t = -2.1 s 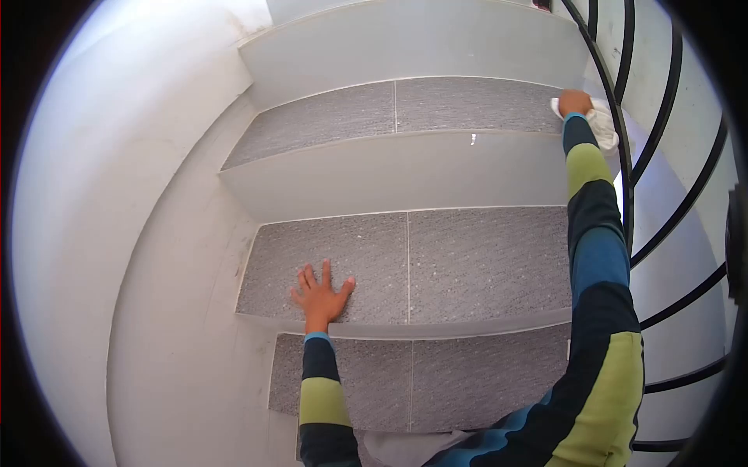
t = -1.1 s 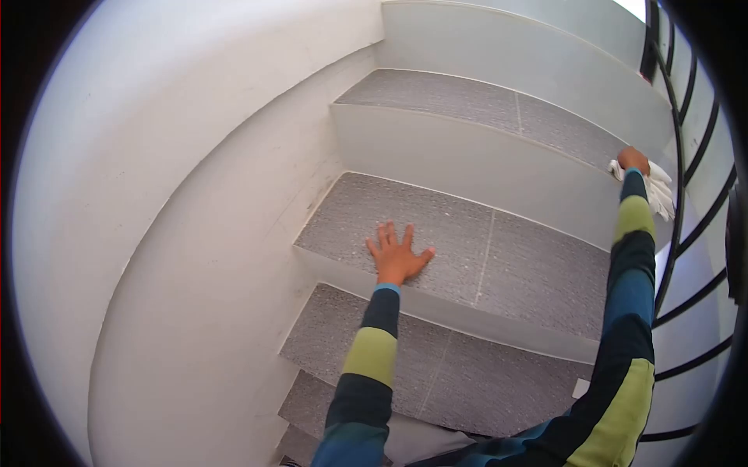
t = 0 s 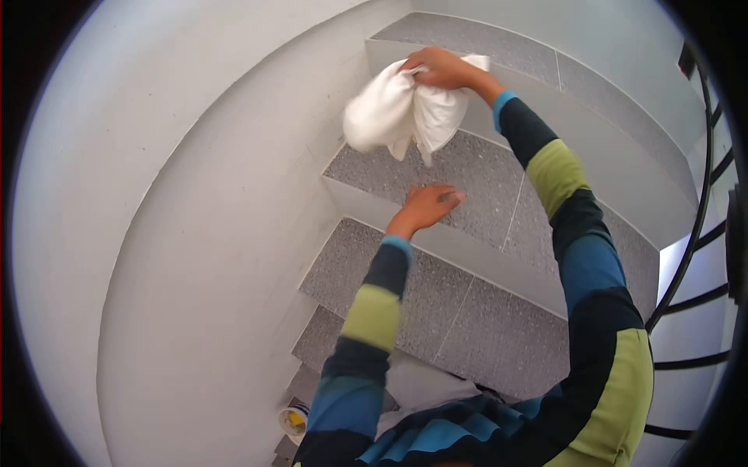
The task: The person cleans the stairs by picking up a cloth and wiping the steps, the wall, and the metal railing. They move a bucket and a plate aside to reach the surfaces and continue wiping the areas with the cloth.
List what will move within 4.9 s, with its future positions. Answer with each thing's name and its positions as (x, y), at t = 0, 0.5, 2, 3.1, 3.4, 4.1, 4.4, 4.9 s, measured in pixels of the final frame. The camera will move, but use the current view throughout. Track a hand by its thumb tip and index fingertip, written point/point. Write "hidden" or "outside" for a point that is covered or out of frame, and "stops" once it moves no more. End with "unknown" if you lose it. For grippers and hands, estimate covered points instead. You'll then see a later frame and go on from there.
white cloth: (406, 110) (426, 183) (488, 362) (355, 252) (318, 311) (508, 319) (521, 338) (471, 313)
left hand: (462, 199)/(454, 184) (347, 404)/(344, 399) (356, 447)/(345, 447) (367, 452)/(350, 453) (367, 451)/(352, 451) (363, 444)/(349, 441) (361, 440)/(347, 438) (330, 459)/(325, 452)
right hand: (417, 72)/(403, 67) (421, 187)/(414, 165) (495, 361)/(480, 343) (349, 246)/(352, 232) (317, 309)/(316, 304) (510, 319)/(520, 302) (514, 342)/(530, 332) (472, 322)/(481, 304)

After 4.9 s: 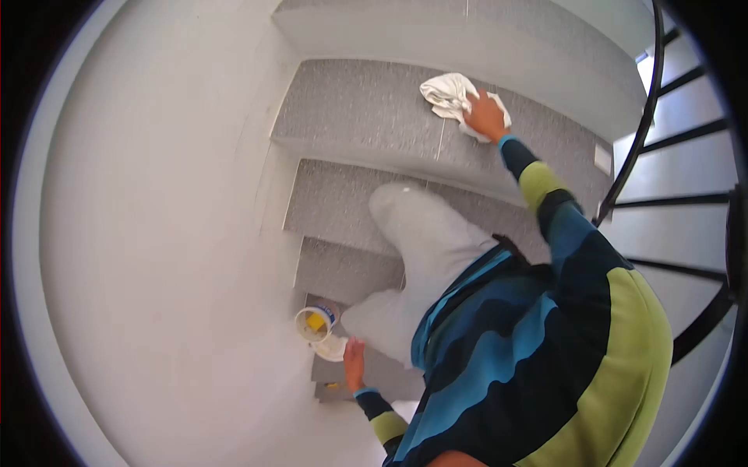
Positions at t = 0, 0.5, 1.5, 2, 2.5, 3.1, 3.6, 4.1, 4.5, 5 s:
white cloth: (459, 102) (454, 117) (531, 251) (398, 254) (480, 220) (460, 228) (321, 263) (316, 274) (316, 256) (315, 279)
left hand: (359, 342)/(352, 337) (302, 236)/(297, 220) (331, 154)/(334, 130) (341, 146)/(334, 124) (341, 144)/(331, 127) (332, 211)/(325, 193) (310, 231)/(307, 209) (308, 231)/(307, 210) (309, 233)/(306, 211) (298, 231)/(299, 209)
right hand: (464, 109)/(466, 92) (461, 118)/(465, 99) (525, 257)/(537, 249) (402, 257)/(401, 243) (480, 224)/(492, 216) (454, 238)/(470, 227) (327, 267)/(328, 254) (304, 286)/(298, 277) (306, 261)/(302, 251) (319, 285)/(313, 276)

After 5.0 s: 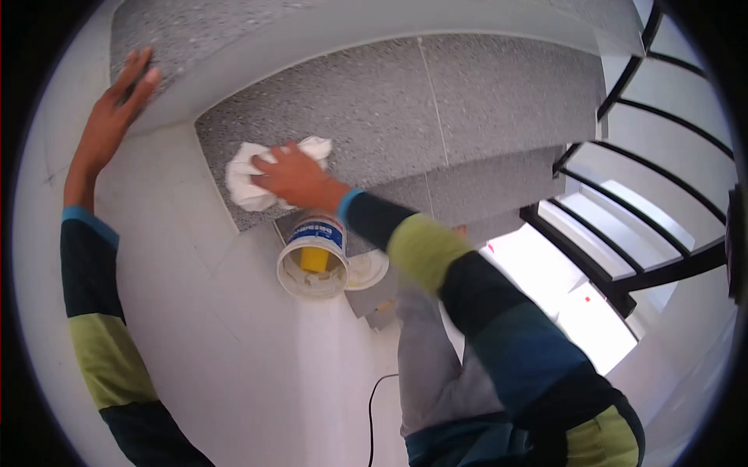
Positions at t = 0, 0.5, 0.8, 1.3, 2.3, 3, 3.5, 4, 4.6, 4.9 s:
white cloth: (269, 173) (460, 94) (360, 95) (572, 84) (495, 71) (278, 70) (586, 110) (586, 74) (631, 66) (607, 67)
left hand: (154, 77)/(147, 47) (185, 33)/(163, 32) (209, 26)/(162, 58) (222, 20)/(163, 22) (235, 22)/(173, 26) (235, 14)/(176, 16) outside (581, 15)/outside unknown
right hand: (285, 180)/(261, 170) (467, 96)/(481, 64) (352, 99)/(329, 81) (581, 65)/(585, 68) (526, 64)/(514, 56) (326, 47)/(315, 46) (599, 108)/(595, 101) (618, 72)/(612, 78) (628, 64)/(639, 65) (616, 64)/(626, 67)

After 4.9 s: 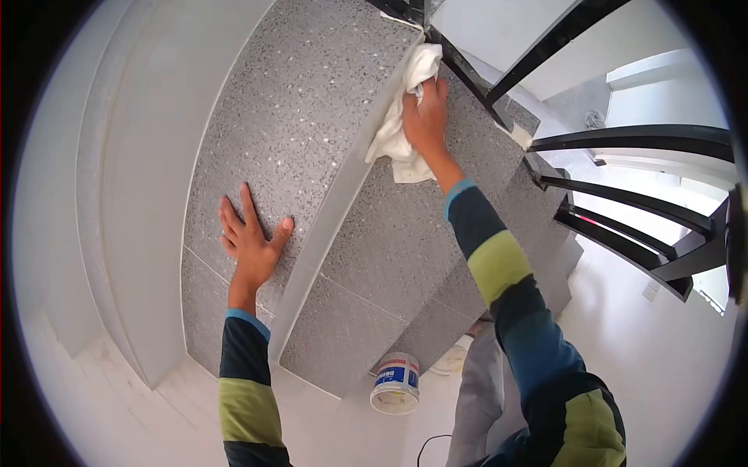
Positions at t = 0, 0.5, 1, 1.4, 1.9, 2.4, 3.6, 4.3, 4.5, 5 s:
white cloth: (407, 114) (403, 134) (389, 172) (383, 272) (471, 174) (409, 306) (338, 385) (480, 313) (464, 315) (414, 346)
left hand: (297, 225)/(250, 190) (290, 218)/(243, 184) (291, 218)/(246, 185) (289, 215)/(243, 183) (279, 207)/(235, 185) (383, 407)/(393, 409) (443, 415)/(432, 414) (354, 363)/(329, 361) (357, 363)/(328, 361) unknown
right hand: (408, 91)/(421, 64) (399, 123)/(408, 90) (380, 147)/(392, 135) (388, 265)/(371, 254) (456, 190)/(452, 159) (416, 295)/(392, 277) (343, 380)/(328, 384) (494, 314)/(484, 306) (478, 318)/(468, 308) (410, 367)/(403, 364)

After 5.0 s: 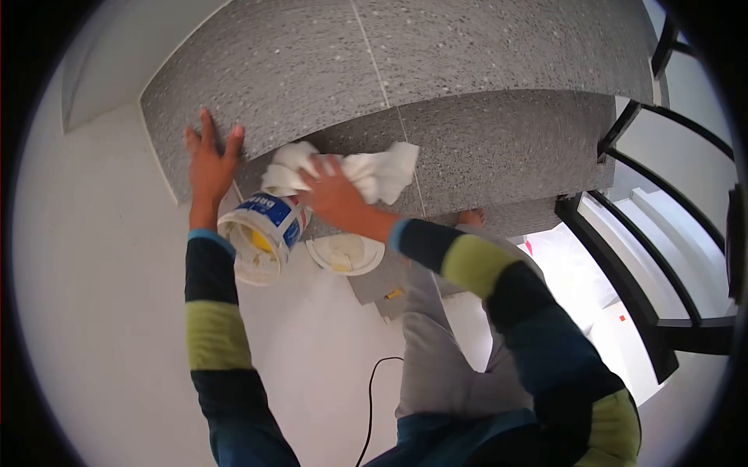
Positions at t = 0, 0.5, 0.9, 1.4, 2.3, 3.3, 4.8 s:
white cloth: (341, 173) (548, 139) (544, 110) (417, 193) (487, 117) (597, 141) (586, 193)
right hand: (310, 201)/(304, 190) (549, 136)/(556, 121) (571, 104)/(583, 98) (423, 196)/(429, 175) (468, 103)/(496, 105) (583, 135)/(592, 121) (615, 198)/(619, 207)

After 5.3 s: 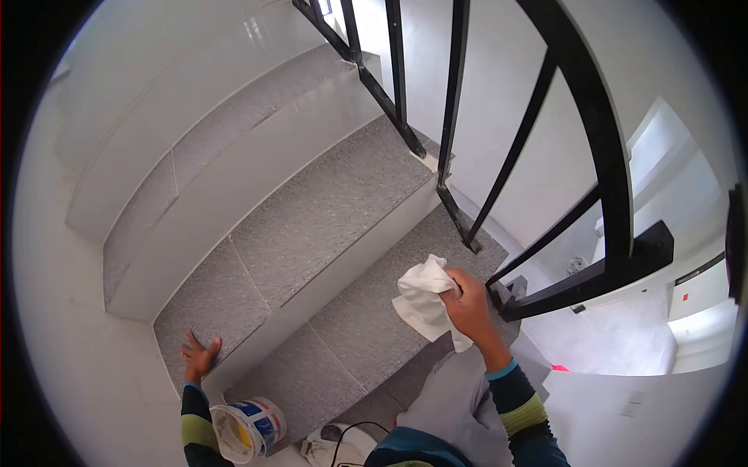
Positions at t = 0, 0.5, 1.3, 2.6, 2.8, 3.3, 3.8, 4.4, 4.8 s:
white cloth: (428, 299) (423, 385) (421, 340) (432, 239) stops
left hand: (218, 339)/(186, 329) (219, 337)/(192, 320) (368, 357)/(383, 338) (449, 192)/(439, 173) (447, 201)/(436, 182) (450, 197)/(435, 176) (451, 203)/(435, 181) (455, 196)/(436, 176) (453, 206)/(439, 187)
right hand: (440, 283)/(441, 270) (425, 348)/(427, 329) (475, 306)/(472, 286) (634, 246)/(666, 258) stops

